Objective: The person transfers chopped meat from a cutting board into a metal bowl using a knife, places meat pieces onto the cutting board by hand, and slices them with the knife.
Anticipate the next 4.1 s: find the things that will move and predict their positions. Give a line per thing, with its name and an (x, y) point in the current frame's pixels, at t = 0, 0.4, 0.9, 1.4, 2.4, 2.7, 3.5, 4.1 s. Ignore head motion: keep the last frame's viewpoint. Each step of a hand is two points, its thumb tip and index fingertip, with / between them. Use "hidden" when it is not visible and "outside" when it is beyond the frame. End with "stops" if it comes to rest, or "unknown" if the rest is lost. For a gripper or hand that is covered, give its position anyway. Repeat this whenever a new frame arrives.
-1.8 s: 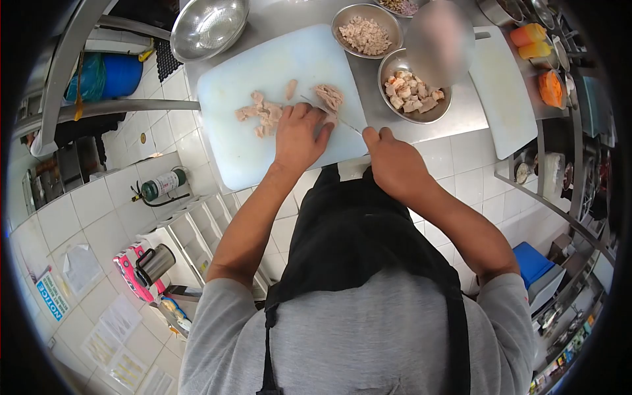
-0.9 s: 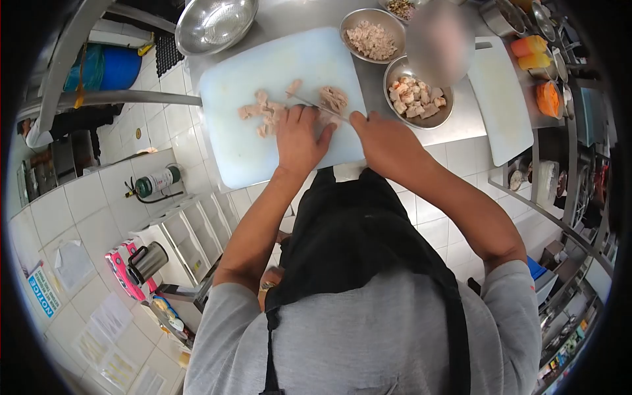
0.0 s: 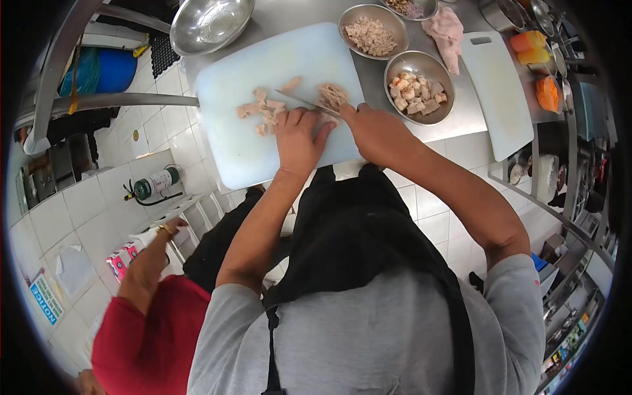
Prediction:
steel cleaver knife: (314, 106) (318, 108) (321, 112) (320, 115) (343, 110) (345, 139) (340, 130) (325, 122)
oblong piece of cooked meat: (291, 84) (291, 84) (291, 84) (291, 84) (291, 84) (287, 85) (324, 127) (324, 130)
left hand: (329, 127)/(319, 116) (329, 127)/(319, 117) (327, 127)/(317, 118) (325, 128)/(317, 121) (285, 96)/(285, 86) (283, 90)/(285, 80) (319, 132)/(322, 128) (319, 133)/(322, 129)
right hand: (365, 135)/(354, 118) (373, 138)/(358, 119) (371, 141)/(358, 123) (375, 148)/(364, 131) (382, 148)/(377, 131) (384, 168)/(379, 154) (388, 161)/(380, 148) (378, 148)/(365, 131)

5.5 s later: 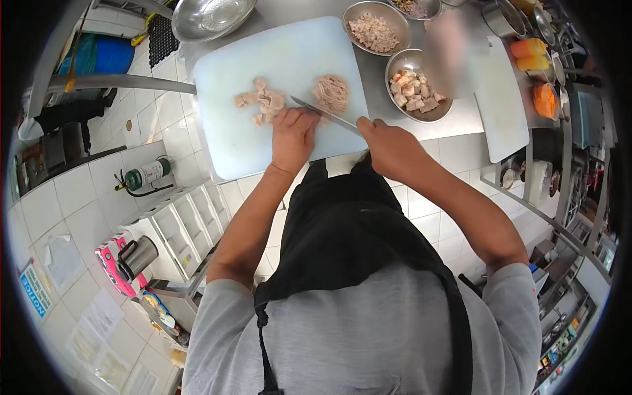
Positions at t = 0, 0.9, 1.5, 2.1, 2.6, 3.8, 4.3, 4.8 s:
steel cleaver knife: (330, 117) (322, 108) (335, 117) (320, 115) (317, 115) (311, 117) (305, 115) (310, 122)
cooked meat chunk: (260, 118) (294, 120) (316, 121) (319, 120) (317, 124) (314, 124) (306, 123) hidden
left hand: (312, 121)/(314, 118) (292, 125)/(290, 115) (306, 139)/(310, 131) (312, 128)/(312, 121) (312, 126)/(310, 121) (309, 130)/(305, 124) (311, 131)/(301, 123) (300, 130)/(299, 126)
right hand: (373, 143)/(363, 127) (369, 143)/(362, 127) (371, 147)/(368, 133) (368, 151)/(361, 136) (363, 151)/(355, 135) (353, 149)/(346, 134) (354, 146)/(343, 129) (351, 152)/(345, 140)

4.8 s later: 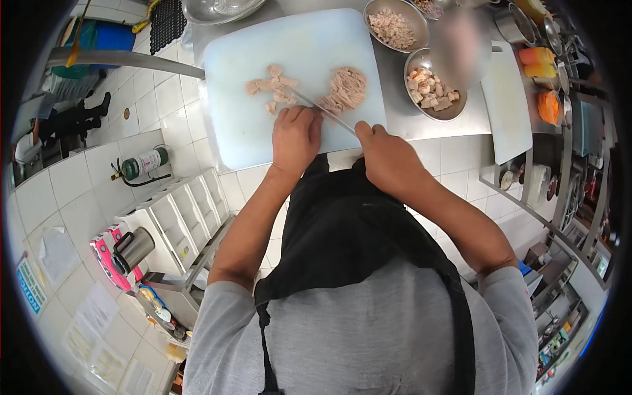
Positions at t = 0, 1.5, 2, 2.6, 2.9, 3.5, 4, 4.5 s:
steel cleaver knife: (328, 113) (402, 100) (350, 124) (350, 113) (344, 123) (327, 115) (324, 119) (333, 134)
left hand: (316, 120)/(315, 116) (334, 120)/(355, 77) (284, 87)/(287, 80) (314, 137)/(320, 125) (321, 126)/(323, 121) (318, 127)/(321, 122) (315, 131)/(316, 126) (273, 95)/(276, 83)
right hand: (369, 146)/(363, 133) (412, 147)/(421, 129) (376, 160)/(381, 145) (381, 148)/(383, 134) (387, 163)/(384, 149) (377, 150)/(369, 135) (366, 148)/(361, 134) (375, 164)/(369, 150)

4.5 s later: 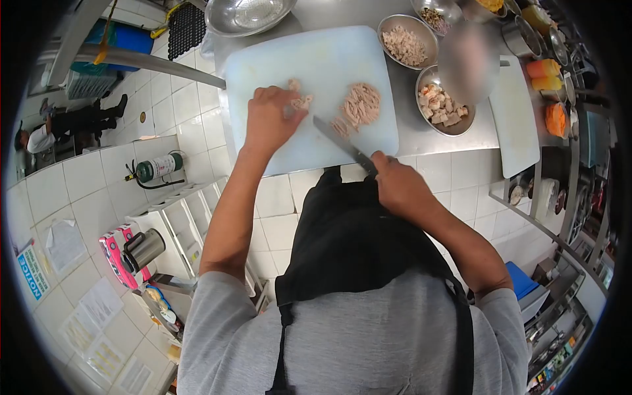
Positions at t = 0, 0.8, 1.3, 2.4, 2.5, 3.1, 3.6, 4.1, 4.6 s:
steel cleaver knife: (348, 147) (364, 123) (364, 126) (352, 132) (353, 130) (343, 134) (336, 136) (366, 122) (362, 126)
cooked meat chunk: (301, 103) (344, 133) (351, 134) (346, 135) (342, 135) (340, 137) (337, 130) (341, 126) hidden
small cooked meat chunk: (290, 120) (290, 120) (290, 120) (290, 120) (290, 120) (290, 120) (290, 120) (289, 119) (343, 126)
left hand: (292, 108)/(294, 96) (335, 135)/(335, 129) (345, 138)/(348, 133) (338, 139)/(338, 133) (335, 138)/(336, 133) (331, 140)/(331, 137) (327, 143)/(328, 139) (293, 115)/(295, 100) (333, 132)/(341, 128)
right hand: (386, 177)/(382, 163) (399, 164)/(397, 151) (399, 163)/(396, 151) (389, 168)/(385, 155) (391, 162)/(387, 149) (385, 169)/(378, 153) (384, 170)/(375, 155) (397, 162)/(396, 149) (395, 160)/(392, 145)

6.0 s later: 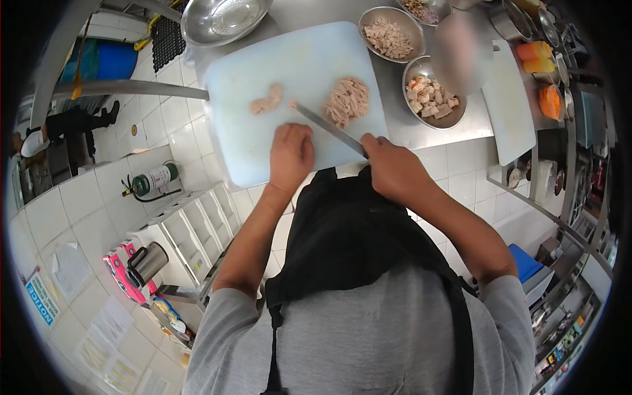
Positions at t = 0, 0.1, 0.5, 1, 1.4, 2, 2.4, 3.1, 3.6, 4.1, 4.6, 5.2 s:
steel cleaver knife: (334, 130) (341, 139) (341, 126) (331, 133) (329, 134) (344, 128) (342, 129) (329, 131) (315, 126) (317, 130) (338, 128) (334, 137)
tiny meat scrap: (293, 105) (294, 107) (307, 119) (325, 135) (325, 137) hidden hidden hidden hidden hidden hidden hidden
rounded cooked meat chunk: (276, 91) (276, 91) (276, 91) (276, 91) (276, 91) (319, 136) (313, 128) (318, 128) (318, 130) hidden hidden hidden
oblong piece of cooked meat: (261, 105) (261, 105) (261, 105) (261, 105) (261, 105) (261, 105) (261, 105) (261, 105) (261, 105) (261, 105) (289, 112) (324, 136)
left hand: (307, 138)/(310, 133) (291, 125)/(295, 118) (324, 142)/(328, 137) (318, 143)/(322, 139) (304, 142)/(305, 135) (314, 140)/(318, 137) (304, 123)/(304, 120) (316, 134)/(313, 131) (311, 137)/(312, 132) (307, 140)/(309, 136) (280, 122)/(286, 113) (315, 142)/(316, 135)
right hand: (377, 161)/(370, 146) (382, 173)/(376, 158) (378, 161)/(376, 146) (379, 166)/(369, 151) (374, 163)/(367, 149) (374, 163)/(377, 149) (374, 163)/(376, 148) (372, 164)/(368, 151) (361, 156)/(355, 144) (362, 160)/(355, 145) (369, 162)/(370, 149) (374, 172)/(370, 157)

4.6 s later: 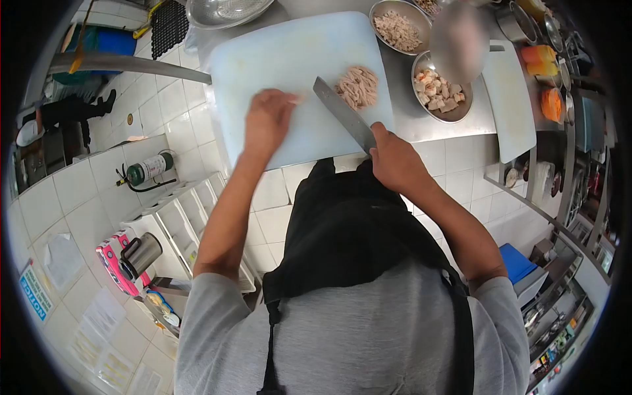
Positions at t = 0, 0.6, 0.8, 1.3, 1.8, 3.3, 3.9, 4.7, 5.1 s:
steel cleaver knife: (346, 116) (342, 124) (330, 113) (327, 116) (326, 119) (318, 119) (313, 122) (402, 106) (413, 120)
oblong piece of cooked meat: (295, 98) (330, 124) (332, 123) (317, 123) (320, 120) (314, 120) (314, 119) hidden hidden
left hand: (286, 108)/(292, 99) (322, 129)/(322, 122) (323, 128)/(324, 121) (321, 129)/(315, 120) (320, 128)/(316, 120) (309, 127)/(311, 125) (306, 130)/(308, 128) (332, 133)/(331, 96) (346, 130)/(386, 82)
right hand: (376, 151)/(377, 138) (382, 161)/(378, 146) (373, 149)/(369, 135) (370, 150)/(366, 136) (365, 153)/(361, 138) (360, 149)/(356, 136) (358, 153)/(353, 138) (413, 157)/(424, 140) (420, 170)/(433, 157)

